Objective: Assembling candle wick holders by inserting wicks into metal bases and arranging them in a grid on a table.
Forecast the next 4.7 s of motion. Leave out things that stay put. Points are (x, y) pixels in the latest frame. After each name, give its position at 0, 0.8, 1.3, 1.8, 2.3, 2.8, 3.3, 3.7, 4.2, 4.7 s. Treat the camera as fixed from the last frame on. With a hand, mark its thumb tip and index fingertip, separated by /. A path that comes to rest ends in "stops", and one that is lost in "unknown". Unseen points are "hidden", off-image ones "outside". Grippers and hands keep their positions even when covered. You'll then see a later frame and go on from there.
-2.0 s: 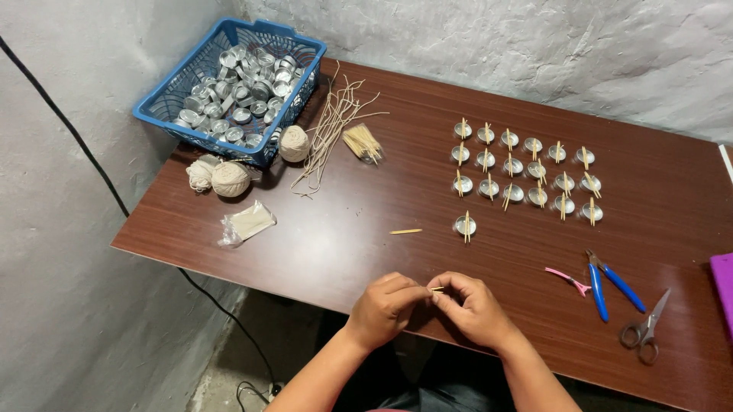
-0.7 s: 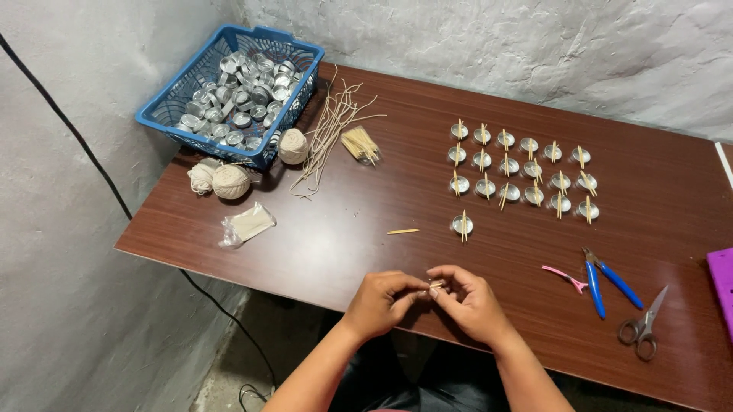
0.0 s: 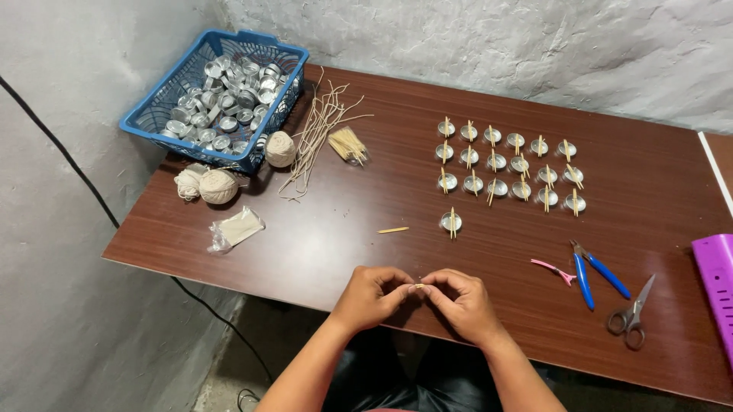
left hand: (415, 287)/(417, 290) (413, 288)/(413, 293) (414, 290)/(414, 299) (414, 291)/(410, 300) (413, 288)/(412, 295) (386, 257)/(381, 255) (209, 136)/(211, 136) (203, 135)/(212, 137) (200, 116)/(216, 111) (245, 88)/(232, 82)
right hand: (423, 288)/(422, 284) (421, 290)/(420, 287) (423, 291)/(419, 288) (420, 294)/(418, 292) (426, 289)/(424, 291) (439, 282)/(437, 289) (428, 284)/(428, 290) stops

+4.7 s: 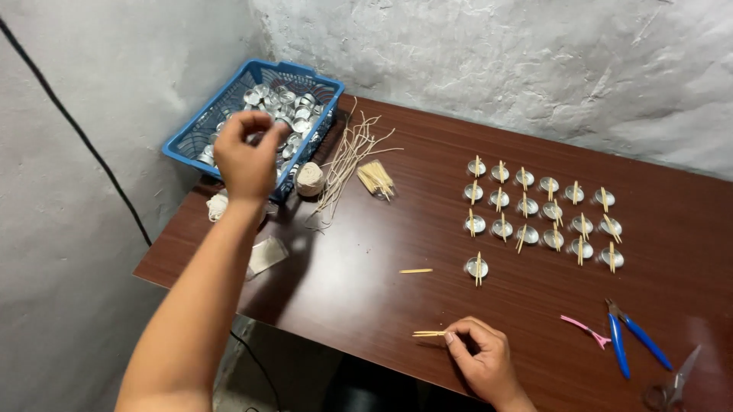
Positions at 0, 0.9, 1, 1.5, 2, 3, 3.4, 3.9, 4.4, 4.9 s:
pair of wooden sticks with wick: (431, 333) (424, 336) (422, 334) (424, 334) (422, 334) (450, 342) (515, 285) (496, 276) stops
small metal tealight cup: (262, 127) (422, 338) (422, 338) (422, 336) (422, 334) (452, 341) (516, 285) (509, 271) stops
left hand: (283, 127)/(271, 122) (418, 346)/(418, 319) (417, 346)/(417, 326) (413, 340)/(416, 333) (415, 347)/(413, 324) (463, 367)/(443, 333) (433, 354)/(414, 318) (431, 353)/(414, 322) (428, 346)/(415, 322) (431, 346)/(418, 327)
right hand: (447, 333)/(447, 338) (440, 334)/(436, 339) (436, 331)/(432, 336) (437, 333)/(435, 336) (441, 331)/(440, 326) (463, 342)/(455, 351) (525, 286)/(520, 295) (516, 269)/(518, 281) (505, 291)/(509, 299) (495, 283)/(495, 292)

